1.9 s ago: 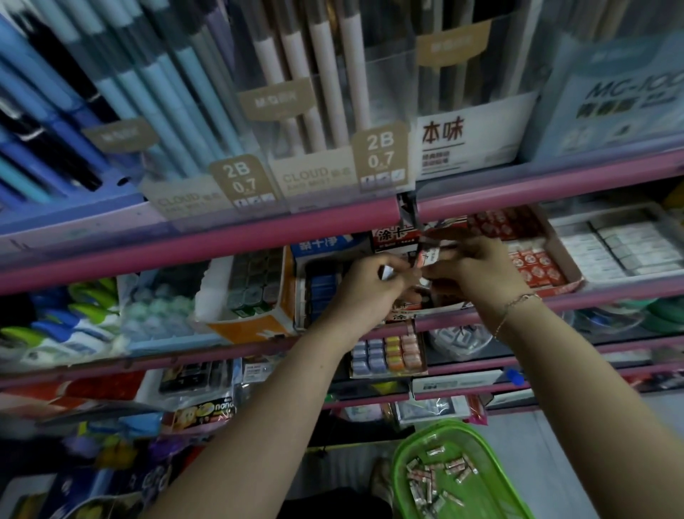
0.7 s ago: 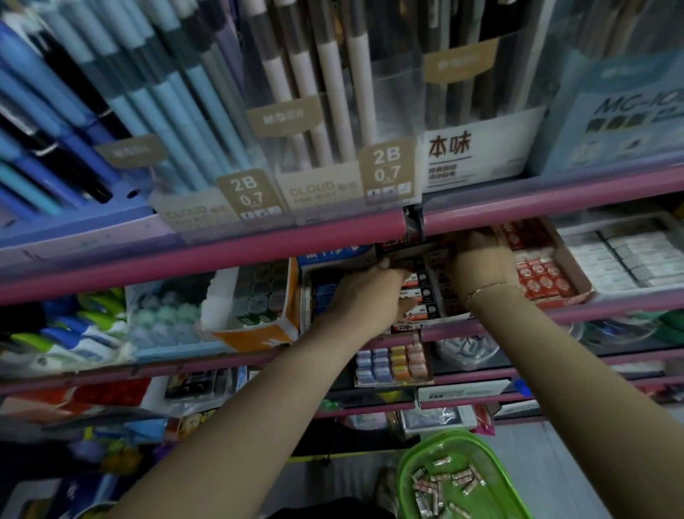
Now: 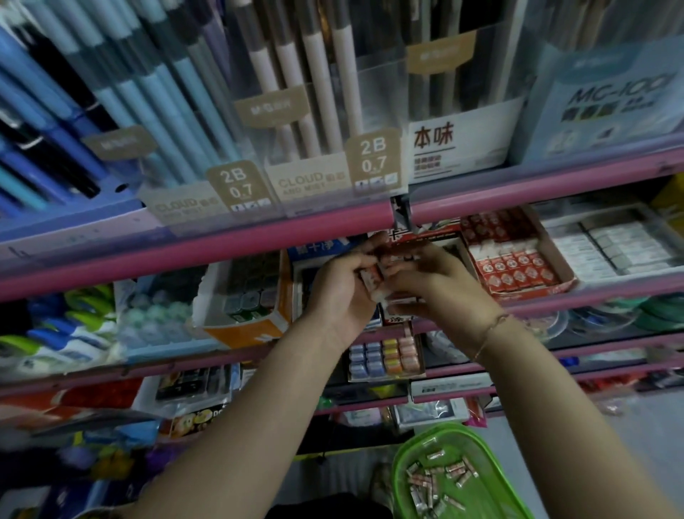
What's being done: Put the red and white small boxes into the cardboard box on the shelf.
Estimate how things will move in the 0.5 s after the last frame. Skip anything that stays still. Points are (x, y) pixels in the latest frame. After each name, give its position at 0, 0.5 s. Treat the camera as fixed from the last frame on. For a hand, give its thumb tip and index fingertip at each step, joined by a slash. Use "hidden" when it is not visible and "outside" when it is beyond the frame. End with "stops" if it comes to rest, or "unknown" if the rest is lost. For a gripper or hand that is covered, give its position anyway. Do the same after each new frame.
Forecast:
small white, red and black eraser box: (372, 280) (408, 273)
left hand: (379, 259)/(394, 238) (404, 283)/(399, 285)
right hand: (383, 281)/(383, 264) (416, 258)/(423, 259)

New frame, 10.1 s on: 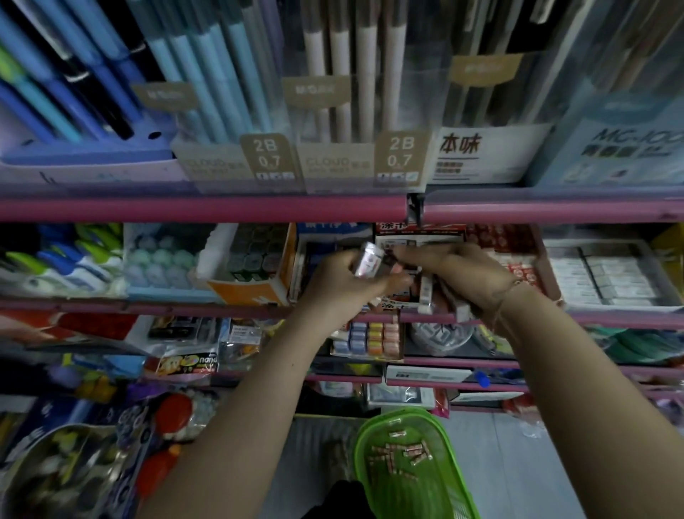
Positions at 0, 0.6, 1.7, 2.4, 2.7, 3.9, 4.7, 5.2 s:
bunch of white, red and black eraser boxes: (367, 268) (347, 278) (360, 275) (392, 263) (371, 278) (382, 306) hidden hidden
bunch of white, red and black eraser boxes: (440, 296) (438, 286) (442, 298) (456, 296) (467, 305) (469, 302) hidden hidden
left hand: (412, 275)/(395, 267) (367, 248)/(370, 260) (372, 264)/(359, 259) (399, 256)/(386, 256) (381, 277)/(384, 270) (424, 258)/(429, 270) (415, 282)/(401, 250) (416, 283)/(417, 244)
right hand: (392, 257)/(397, 274) (417, 264)/(419, 275) (391, 270)/(421, 289) (420, 266)/(422, 277) (421, 289)/(441, 302) (431, 242)/(436, 254) (451, 261)/(451, 241) (451, 255)/(439, 246)

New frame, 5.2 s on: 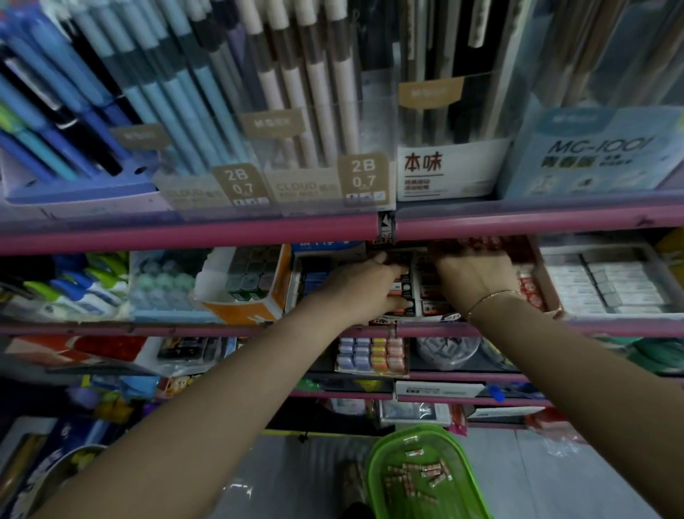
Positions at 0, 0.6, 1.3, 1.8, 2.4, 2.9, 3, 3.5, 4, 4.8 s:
bunch of white, red and black eraser boxes: hidden (445, 334) (448, 348) (480, 311) (509, 311) (472, 305) (456, 307) (460, 308) (533, 307) (471, 291)
left hand: (409, 297)/(410, 257) (369, 237)/(384, 243) (406, 289)/(413, 281) (427, 289)/(420, 265) (435, 278)/(431, 258) (458, 312)/(458, 283) (452, 309)/(447, 272) (424, 283)/(413, 278) (442, 298)/(443, 274) (447, 264)/(463, 257)
right hand: (444, 268)/(433, 258) (379, 294)/(380, 302) (411, 311)/(413, 312) (447, 282)/(455, 279) (498, 284)/(491, 271) (456, 289)/(484, 279) (445, 288)/(455, 285) (447, 298)/(444, 288) (519, 270)/(518, 264) (468, 290)/(484, 268)

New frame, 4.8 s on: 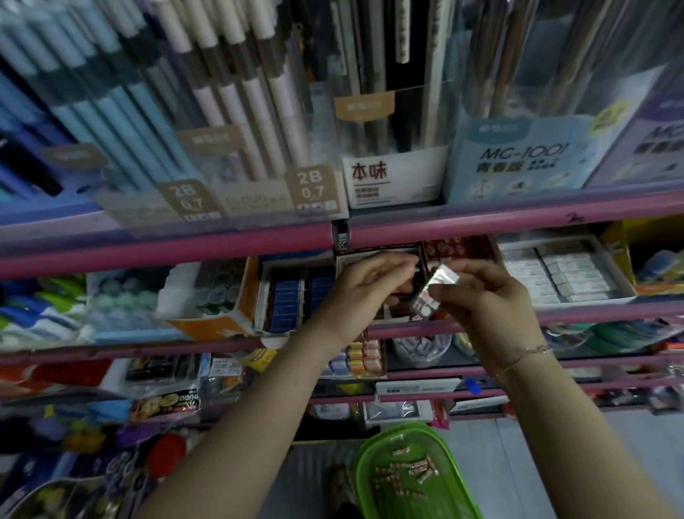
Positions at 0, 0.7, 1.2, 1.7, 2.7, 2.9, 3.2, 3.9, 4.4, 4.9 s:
bunch of white, red and black eraser boxes: (434, 291) (406, 288) (400, 287) stops
left hand: (408, 266)/(423, 258) (373, 299)/(372, 293) (371, 310)/(373, 300) (373, 313)/(374, 299) (382, 291)/(386, 261) (403, 289)/(401, 249) (400, 301)/(400, 259) (370, 298)/(369, 262) (384, 313)/(390, 300) (396, 505)/(401, 506)
right hand: (430, 290)/(443, 268) (410, 300)/(406, 280) (420, 306)/(401, 296) (417, 341)/(421, 328) (429, 294)/(414, 274) (433, 319)/(418, 300) (420, 317)/(421, 313) (392, 315)/(389, 259) (426, 337)/(420, 313) outside

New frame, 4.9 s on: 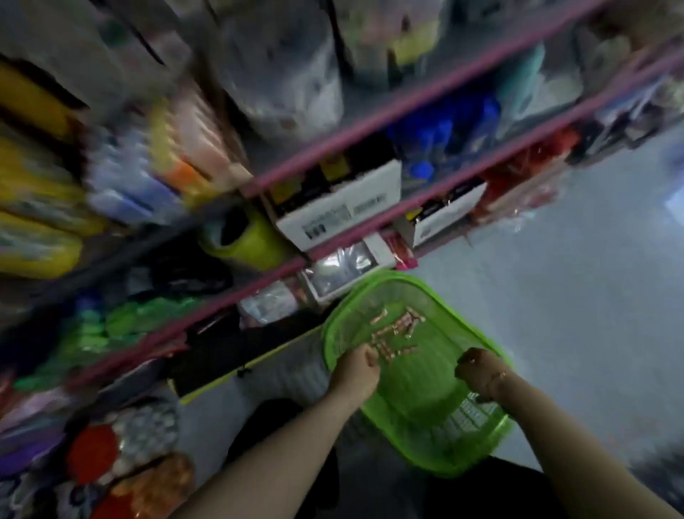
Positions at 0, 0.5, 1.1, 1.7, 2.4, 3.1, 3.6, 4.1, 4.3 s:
bunch of slim red and white boxes: (381, 334) (381, 318) (386, 324) (391, 330) (388, 356) (353, 296) hidden hidden hidden
bunch of slim red and white boxes: (407, 322) (395, 327) (405, 320) (403, 332) (400, 346) (422, 269) hidden hidden hidden
left hand: (374, 367)/(380, 366) (382, 336)/(383, 312) (386, 318)/(383, 311) (387, 330)/(390, 308) (392, 351)/(397, 342) (369, 286)/(368, 281) unknown
right hand: (456, 370)/(456, 366) (402, 331)/(396, 311) (398, 331)/(408, 313) (415, 319)/(416, 309) (402, 344)/(403, 336) (400, 282)/(410, 288) unknown

